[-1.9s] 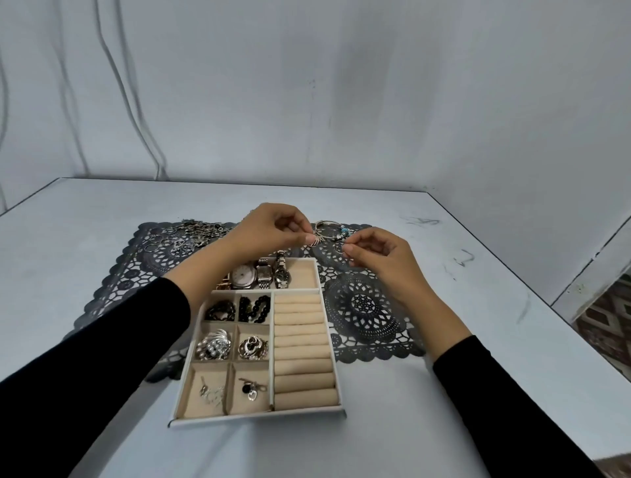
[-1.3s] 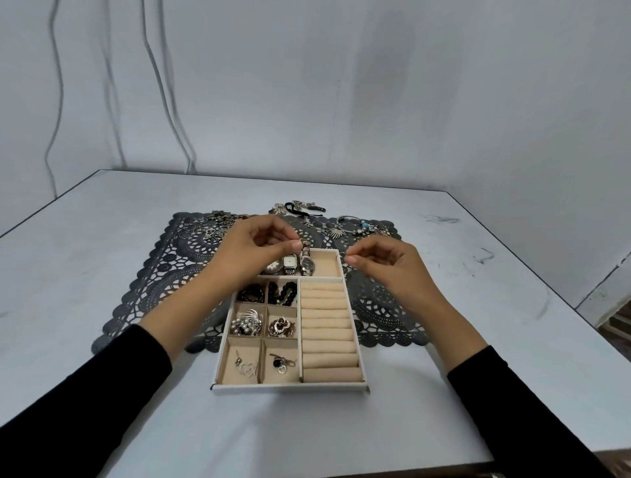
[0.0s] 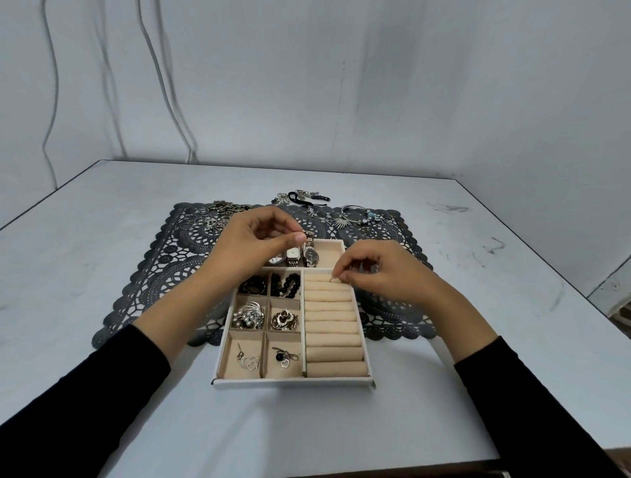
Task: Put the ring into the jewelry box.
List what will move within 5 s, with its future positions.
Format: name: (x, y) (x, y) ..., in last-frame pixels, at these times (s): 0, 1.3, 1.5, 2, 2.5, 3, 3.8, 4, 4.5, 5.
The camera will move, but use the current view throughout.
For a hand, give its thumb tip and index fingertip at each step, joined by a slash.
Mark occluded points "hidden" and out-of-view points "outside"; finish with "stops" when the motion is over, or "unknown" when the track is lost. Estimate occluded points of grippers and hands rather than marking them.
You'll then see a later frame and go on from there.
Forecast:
thin gold ring: (309, 237) (309, 241) (311, 245) (322, 272) (320, 279) (317, 279) stops
left hand: (305, 239)/(300, 232) (307, 242)/(301, 236) (308, 246)/(303, 240) (322, 274)/(318, 266) (321, 278)/(321, 271) (314, 279)/(318, 274) (318, 275)/(320, 268) (316, 276)/(320, 268) (336, 243)/(339, 242) (373, 218)/(376, 213)
right hand: (342, 276)/(335, 273) (349, 265)/(343, 258) (371, 248)/(366, 242) (378, 271)/(374, 251) (376, 271)/(373, 254) (376, 272)/(372, 254) (376, 272)/(373, 254) (376, 271)/(373, 254) (392, 252)/(390, 241) (391, 232)/(393, 226)

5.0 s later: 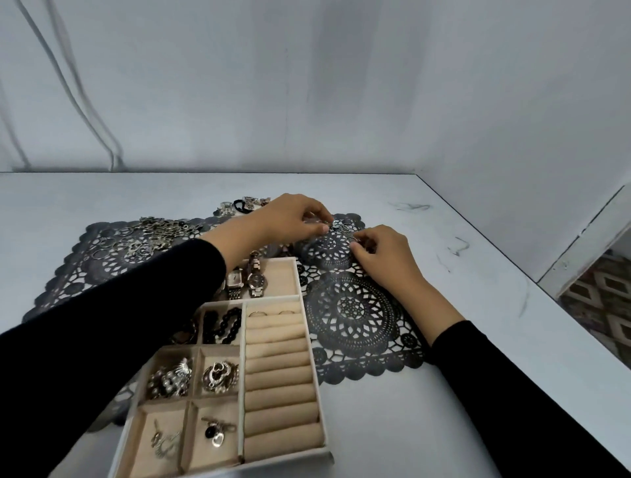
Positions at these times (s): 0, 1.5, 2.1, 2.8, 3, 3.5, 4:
thin gold ring: hidden (357, 238) (325, 234) (284, 304) (285, 316) (281, 324) (283, 324)
thin gold ring: hidden (340, 224) (294, 230) (247, 286) (246, 288) (251, 295) (250, 295)
left hand: (329, 226)/(333, 221) (338, 226)/(338, 220) (291, 232)/(286, 227) (241, 290)/(239, 277) (241, 290)/(239, 277) (251, 298)/(247, 286) (248, 300)/(247, 285)
right hand: (351, 241)/(353, 233) (358, 240)/(359, 237) (332, 238)/(332, 229) (297, 303)/(291, 292) (294, 310)/(289, 306) (294, 320)/(286, 319) (293, 320)/(285, 319)

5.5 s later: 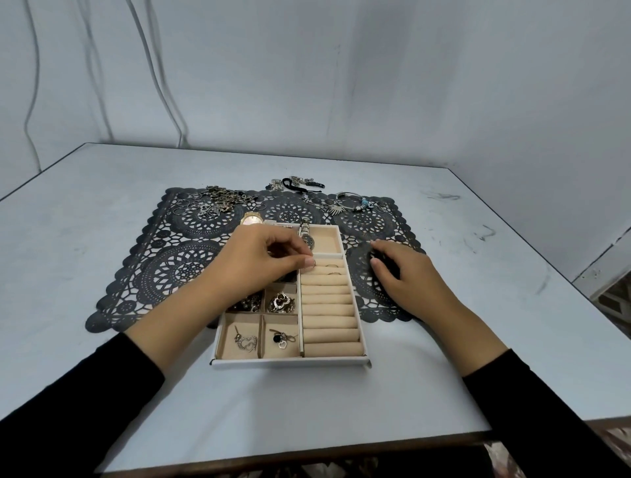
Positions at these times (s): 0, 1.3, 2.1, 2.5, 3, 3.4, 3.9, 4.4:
left hand: (313, 260)/(311, 254) (315, 264)/(319, 259) (316, 269)/(319, 262) (325, 236)/(328, 234) (369, 201)/(370, 199) (381, 210)/(380, 208) stops
right hand: (374, 258)/(369, 242) (372, 262)/(369, 245) (372, 262)/(369, 244) (382, 248)/(377, 239) (397, 216)/(392, 210) (390, 208)/(385, 206) (389, 209)/(387, 205) (395, 213)/(399, 207)

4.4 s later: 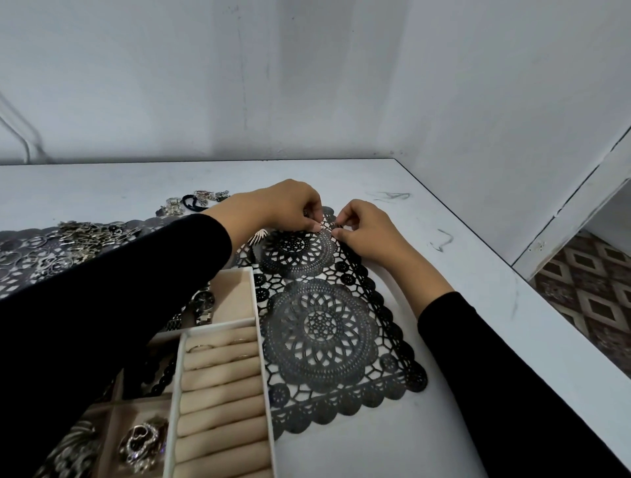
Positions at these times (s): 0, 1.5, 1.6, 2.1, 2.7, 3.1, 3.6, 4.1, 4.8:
thin gold ring: (333, 229) (293, 235) (281, 241) (247, 292) (236, 378) (234, 383) stops
thin gold ring: (321, 226) (259, 230) (242, 244) (174, 298) (176, 334) (175, 331) (175, 332) (175, 336) (179, 335)
left hand: (319, 226)/(319, 219) (260, 235)/(242, 233) (238, 247)/(221, 245) (165, 301)/(148, 297) (166, 342)/(154, 328) (163, 338)/(150, 327) (163, 339)/(151, 327) (161, 346)/(152, 328) (168, 345)/(152, 331)
right hand: (334, 229)/(338, 221) (300, 250)/(300, 233) (288, 256)/(290, 239) (257, 305)/(257, 283) (243, 377)/(236, 364) (241, 385)/(232, 376) (247, 377)/(234, 374) (243, 388)/(227, 385) (241, 386)/(228, 383)

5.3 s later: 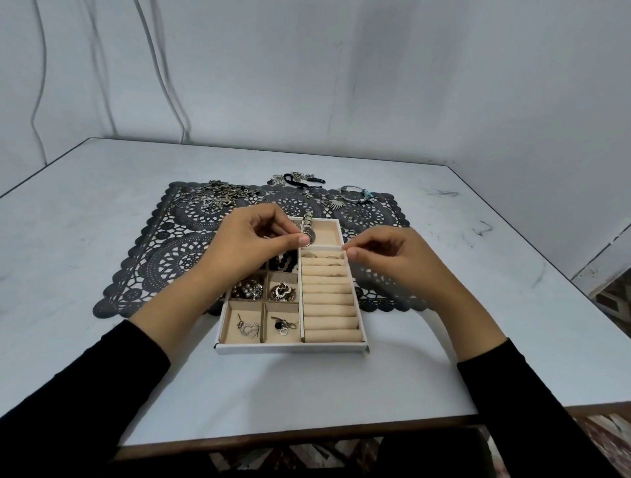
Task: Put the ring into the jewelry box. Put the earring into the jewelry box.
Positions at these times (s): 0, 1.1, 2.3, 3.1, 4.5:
thin gold ring: (311, 238) (316, 272) stops
left hand: (308, 240)/(297, 236) (321, 272)/(314, 265) (318, 272)/(319, 263) (318, 270)/(318, 260) (269, 198)/(279, 181)
right hand: (350, 250)/(346, 247) (374, 259)/(373, 243) (375, 259)/(373, 242) (375, 260)/(372, 243) (336, 205)/(332, 200)

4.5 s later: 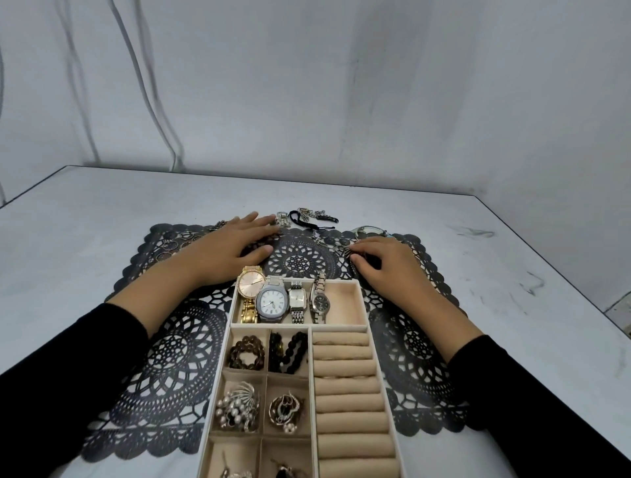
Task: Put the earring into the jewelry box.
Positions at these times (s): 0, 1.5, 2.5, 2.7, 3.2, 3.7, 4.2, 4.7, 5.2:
silver fan-shaped earring: (348, 251) (356, 251) (342, 244) (331, 253) (309, 294) (283, 440) outside outside outside
small dangling earring: hidden (306, 239) (237, 211) (225, 220) (203, 249) (195, 279) (202, 261) (195, 256) (201, 259)
left hand: (271, 247)/(284, 223) (300, 238)/(304, 234) (226, 214)/(225, 209) (209, 223)/(209, 216) (186, 259)/(185, 247) (175, 289)/(175, 274) (183, 277)/(183, 262) (173, 271)/(173, 256) (183, 269)/(182, 258)
right hand: (353, 255)/(348, 247) (362, 251)/(361, 241) (356, 250)/(352, 238) (348, 259)/(345, 248) (328, 299)/(323, 283) (309, 431)/(294, 407) (288, 475)/(270, 459) (290, 469)/(270, 460) (286, 466)/(269, 457)

